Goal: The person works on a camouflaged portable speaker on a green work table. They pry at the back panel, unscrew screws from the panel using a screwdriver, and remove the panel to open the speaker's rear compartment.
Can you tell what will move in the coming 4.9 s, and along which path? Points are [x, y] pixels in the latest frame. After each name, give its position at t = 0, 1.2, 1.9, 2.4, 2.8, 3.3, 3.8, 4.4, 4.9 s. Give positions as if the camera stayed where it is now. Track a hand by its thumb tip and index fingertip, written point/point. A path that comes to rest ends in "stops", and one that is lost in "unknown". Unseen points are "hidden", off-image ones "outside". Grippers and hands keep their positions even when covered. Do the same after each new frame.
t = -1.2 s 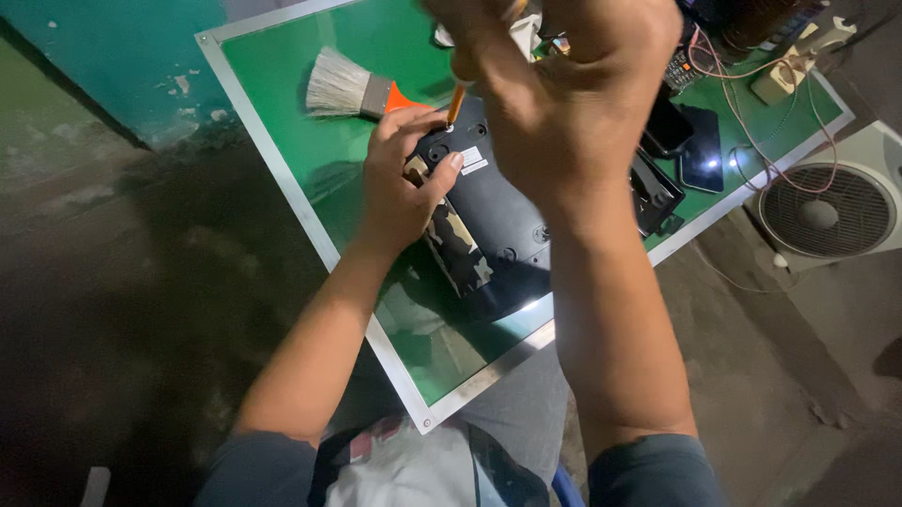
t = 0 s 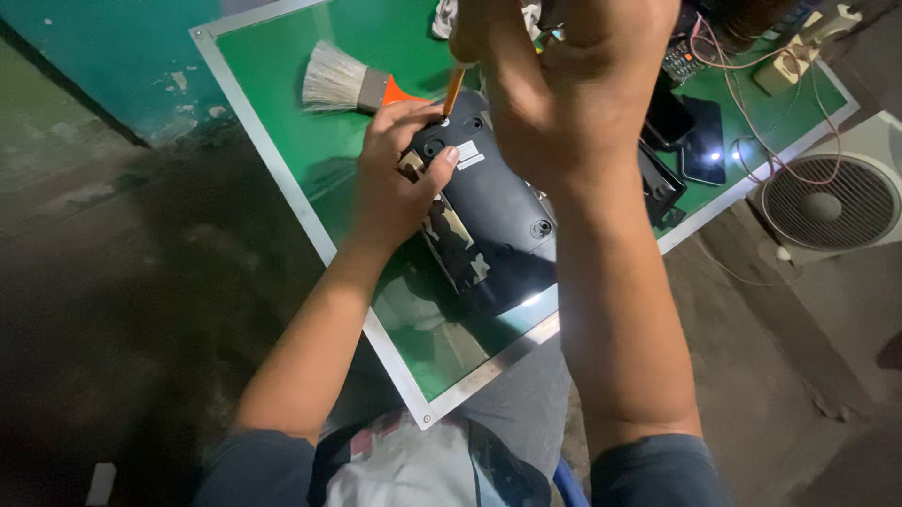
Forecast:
orange and white screwdriver: [459, 69] [574, 63] [558, 217] stops
left hand: [450, 155]/[440, 113] [442, 128]/[441, 119] [442, 123]/[422, 128] [453, 121]/[415, 138] [438, 146]/[430, 133] [476, 208]/[470, 209] [482, 211]/[481, 196] [319, 231]/[334, 218] [311, 235]/[332, 225]
right hand: outside/[474, 9] [665, 58]/[721, 36] [557, 254]/[585, 238] [576, 245]/[597, 228] [527, 282]/[550, 255] [524, 278]/[557, 253] [608, 241]/[615, 242] [499, 339]/[505, 335] [449, 413]/[445, 371]

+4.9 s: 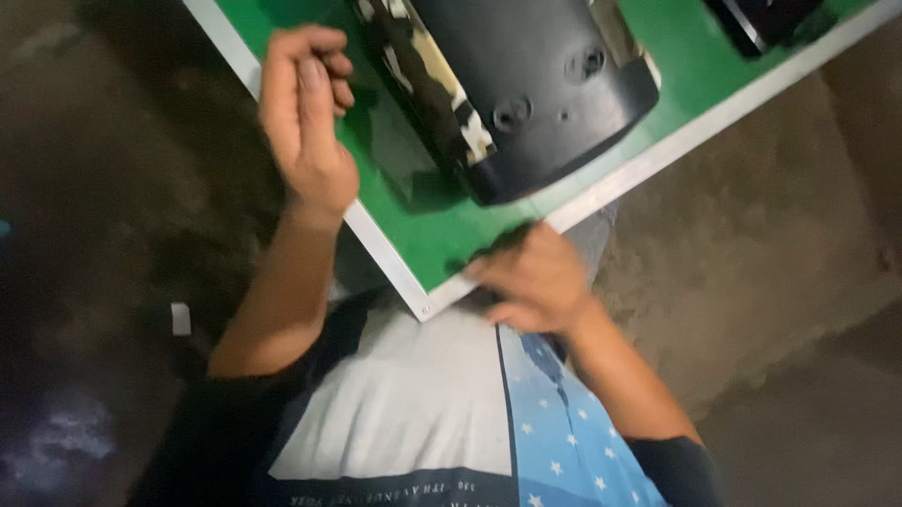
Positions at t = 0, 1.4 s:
left hand: [303, 64]/[334, 50] [250, 195]/[225, 167]
right hand: [476, 311]/[477, 262] [671, 230]/[657, 236]

